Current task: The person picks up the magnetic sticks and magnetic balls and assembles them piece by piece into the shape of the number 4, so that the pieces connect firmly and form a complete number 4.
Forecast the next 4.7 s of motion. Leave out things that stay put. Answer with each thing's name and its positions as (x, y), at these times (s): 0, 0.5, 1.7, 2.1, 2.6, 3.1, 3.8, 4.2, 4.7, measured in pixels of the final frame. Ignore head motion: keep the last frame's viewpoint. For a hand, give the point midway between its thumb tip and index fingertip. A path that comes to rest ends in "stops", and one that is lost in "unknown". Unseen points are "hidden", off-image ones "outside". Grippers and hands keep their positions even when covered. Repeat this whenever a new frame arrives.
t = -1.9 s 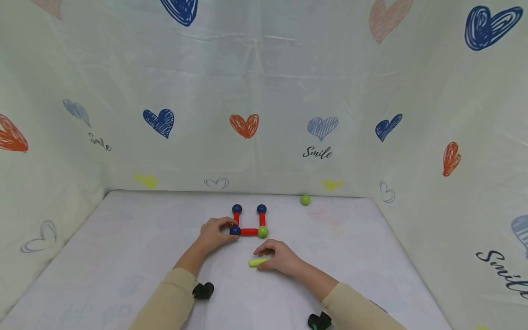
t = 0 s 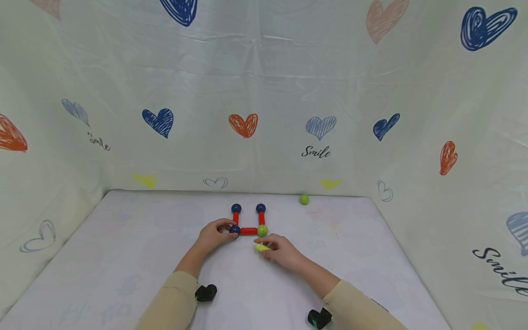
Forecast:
right hand: (254, 250) (259, 246) (261, 239) (260, 238) (260, 238) (259, 238) (271, 223) (280, 215) (291, 204)

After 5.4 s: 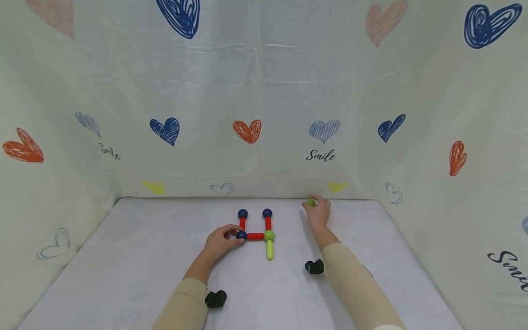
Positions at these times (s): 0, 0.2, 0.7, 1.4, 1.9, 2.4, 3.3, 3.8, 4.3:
lime green magnetic ball: (312, 203) (312, 203) (311, 203) (312, 203) (314, 204) (313, 207) (301, 222) (297, 230) (292, 239)
left hand: (240, 238) (240, 238) (240, 237) (240, 237) (240, 237) (238, 237) (244, 234) (257, 238) (263, 243)
right hand: (305, 202) (306, 202) (306, 204) (309, 204) (311, 205) (311, 208) (298, 224) (295, 232) (288, 242)

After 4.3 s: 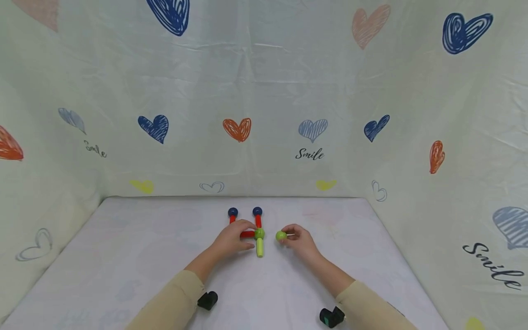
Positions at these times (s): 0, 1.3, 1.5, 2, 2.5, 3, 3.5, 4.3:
lime green magnetic ball: (281, 237) (271, 252) (270, 253) (268, 256) (266, 258) (262, 261) stops
right hand: (278, 239) (267, 255) (265, 255) (262, 261) (261, 263) stops

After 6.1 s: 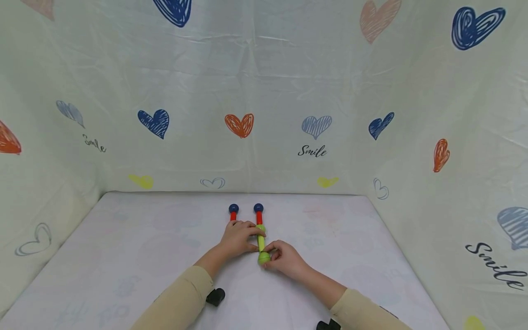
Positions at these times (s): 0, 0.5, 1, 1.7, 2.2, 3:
left hand: (258, 246) (259, 245) (257, 241) (237, 234) (231, 232) (232, 232)

